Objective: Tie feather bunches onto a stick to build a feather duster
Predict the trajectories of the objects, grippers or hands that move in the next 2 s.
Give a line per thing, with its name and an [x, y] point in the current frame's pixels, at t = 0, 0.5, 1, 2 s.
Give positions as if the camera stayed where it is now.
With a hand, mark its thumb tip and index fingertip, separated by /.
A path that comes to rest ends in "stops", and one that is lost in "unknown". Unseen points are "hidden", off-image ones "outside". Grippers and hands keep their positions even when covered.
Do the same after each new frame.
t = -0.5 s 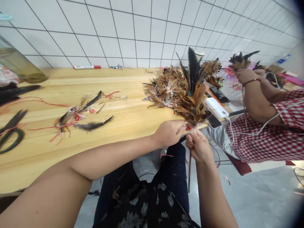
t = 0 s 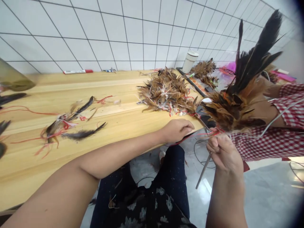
feather duster on stick: [234, 104] [234, 111] [197, 106] [177, 101]
red binding string: [202, 134] [204, 139] [183, 135] [167, 143]
small brown feather bunch: [189, 106] [202, 109] [186, 110] [185, 113]
left hand: [189, 126]/[193, 129] [196, 113]/[196, 113] [179, 116]/[183, 118] [177, 130]/[175, 131]
right hand: [216, 135]/[215, 138] [219, 138]/[213, 133] [193, 129]/[192, 132] [178, 133]/[178, 140]

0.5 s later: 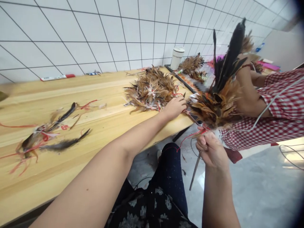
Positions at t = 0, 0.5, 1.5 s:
feather duster on stick: [216, 104] [182, 103] [159, 100]
red binding string: [191, 135] [171, 133] [154, 143]
small brown feather bunch: [189, 104] [167, 108] [166, 111]
left hand: [185, 109]/[185, 109] [164, 115]/[168, 116] [162, 129]/[162, 130]
right hand: [204, 133]/[199, 128] [179, 126]/[180, 129] [163, 133]/[165, 139]

